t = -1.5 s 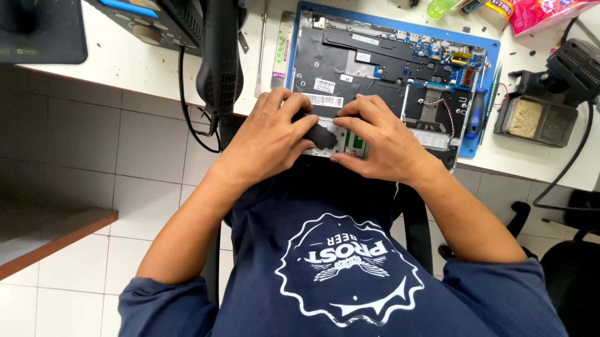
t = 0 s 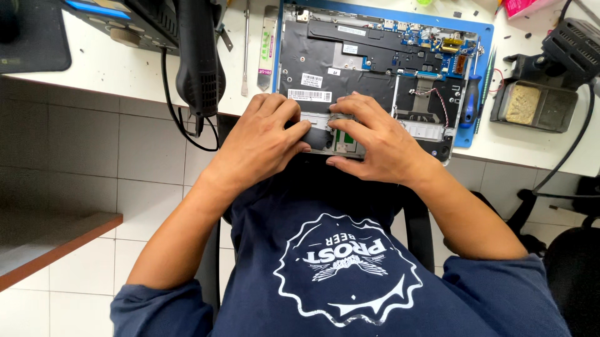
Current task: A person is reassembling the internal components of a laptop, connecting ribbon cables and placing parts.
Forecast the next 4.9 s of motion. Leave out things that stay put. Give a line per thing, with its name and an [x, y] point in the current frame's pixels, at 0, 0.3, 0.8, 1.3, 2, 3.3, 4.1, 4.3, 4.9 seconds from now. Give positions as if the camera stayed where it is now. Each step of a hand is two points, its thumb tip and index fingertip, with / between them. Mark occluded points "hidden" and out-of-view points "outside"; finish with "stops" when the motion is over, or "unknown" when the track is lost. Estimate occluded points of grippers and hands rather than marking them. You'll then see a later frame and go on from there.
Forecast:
black speaker module: [314, 138] [314, 138] [315, 137] [315, 137] [311, 137] [300, 139] [285, 137] stops
left hand: [309, 145]/[299, 130] [308, 144]/[298, 130] [307, 142]/[300, 130] [306, 142]/[299, 130] [306, 147]/[303, 127] [279, 121]/[273, 111] [278, 115]/[272, 116] [274, 108]/[272, 115] [284, 118]/[274, 119]
right hand: [326, 157]/[330, 125] [326, 155]/[332, 137] [327, 151]/[333, 140] [329, 152]/[328, 145] [325, 161]/[330, 146] [321, 160]/[333, 149] [292, 183]/[292, 142] [291, 182]/[292, 141] [301, 187]/[297, 144]

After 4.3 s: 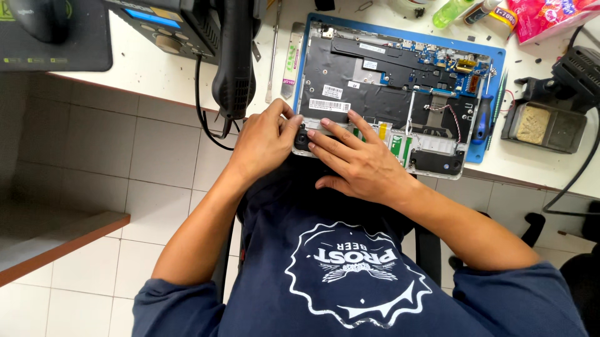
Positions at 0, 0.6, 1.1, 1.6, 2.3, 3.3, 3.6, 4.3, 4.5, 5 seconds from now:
black speaker module: [304, 139] [308, 142] [318, 142] [338, 138] stops
red and white speaker cable: [454, 116] [454, 116] [454, 116] [454, 116] [452, 113] [441, 130] [447, 130] [476, 115] [466, 126] [463, 127]
left hand: [295, 114]/[292, 120] [304, 124]/[293, 124] [317, 114]/[296, 118] [329, 116]/[311, 123] [376, 130]/[370, 123] [439, 114]/[441, 105] [459, 110]/[456, 110] [509, 97]/[501, 90] [470, 117]/[469, 114] [465, 118]/[463, 119]
right hand: [308, 185]/[311, 145] [316, 190]/[315, 148] [324, 193]/[323, 144] [344, 170]/[342, 129] [470, 127]/[464, 120] [482, 144]/[476, 138] [485, 142]/[481, 135] [496, 119]/[506, 104] [505, 113]/[503, 109] [505, 111]/[505, 112]

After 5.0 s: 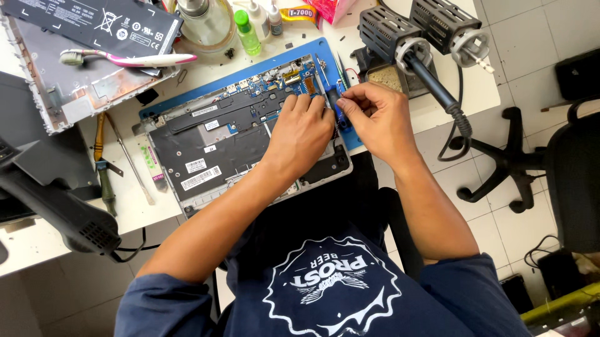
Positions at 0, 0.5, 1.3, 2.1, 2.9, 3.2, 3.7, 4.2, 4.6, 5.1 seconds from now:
red and white speaker cable: [336, 117] [334, 115] [335, 118] [330, 116] [324, 116] [325, 111] [326, 108] [327, 111] [324, 112] [321, 112]
left hand: [321, 117]/[320, 118] [320, 118]/[317, 115] [322, 121]/[325, 116] [308, 121]/[319, 112] [309, 137]/[318, 125] [317, 137]/[326, 122] [326, 144]/[328, 120] [333, 150]/[325, 120] stops
right hand: [342, 97]/[343, 97] [342, 96]/[344, 97] [339, 95]/[342, 99] [330, 92]/[332, 91] [320, 100]/[321, 99] [324, 99]/[326, 95] [324, 97]/[327, 93] [324, 96]/[326, 94] [318, 97]/[321, 95] [313, 100]/[314, 101]

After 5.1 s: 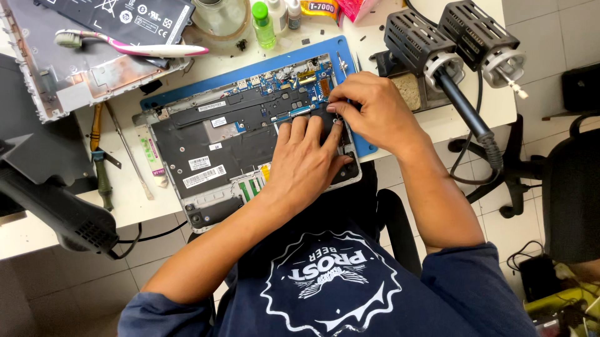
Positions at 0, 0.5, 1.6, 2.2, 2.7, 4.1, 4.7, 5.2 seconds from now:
red and white speaker cable: [337, 117] [338, 115] [339, 126] [318, 109] [316, 107] [315, 104] stops
left hand: [347, 158]/[338, 124] [350, 158]/[339, 122] [297, 117]/[296, 108] [300, 107]/[296, 105] [301, 105]/[299, 104] [303, 106]/[303, 107] stops
right hand: [329, 103]/[330, 104] [334, 102]/[330, 106] [338, 112]/[335, 105] [323, 105]/[320, 106] [325, 103]/[324, 106] stops

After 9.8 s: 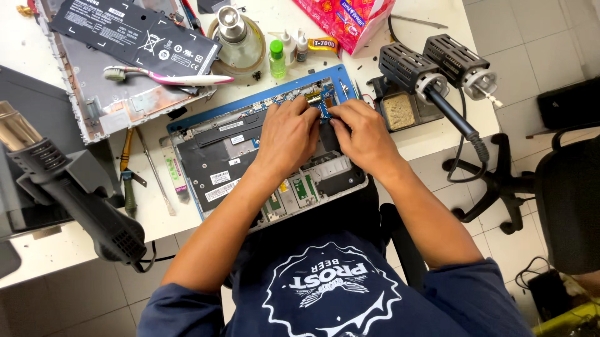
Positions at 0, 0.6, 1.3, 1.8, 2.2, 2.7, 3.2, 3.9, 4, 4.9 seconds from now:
red and white speaker cable: [327, 113] [328, 115] [324, 120] [324, 119] [333, 129] [344, 141] [344, 141] hidden hidden hidden
blue and black screwdriver: hidden hidden hidden hidden [348, 120] [355, 122] [357, 126] [332, 134] [329, 133] [327, 134]
left hand: [316, 120]/[316, 118] [316, 117]/[316, 118] [308, 135]/[311, 129] [294, 152]/[295, 141] [286, 161]/[290, 148] [304, 141]/[301, 141] [316, 131]/[314, 122] [274, 109]/[288, 106] [270, 112]/[284, 109] [276, 130]/[279, 114]
right hand: [334, 116]/[328, 113] [334, 118]/[329, 116] [329, 118]/[327, 116] [328, 117]/[325, 113] [309, 148]/[308, 134] [348, 133]/[356, 114] [356, 132]/[363, 112] [328, 138]/[326, 124] stops

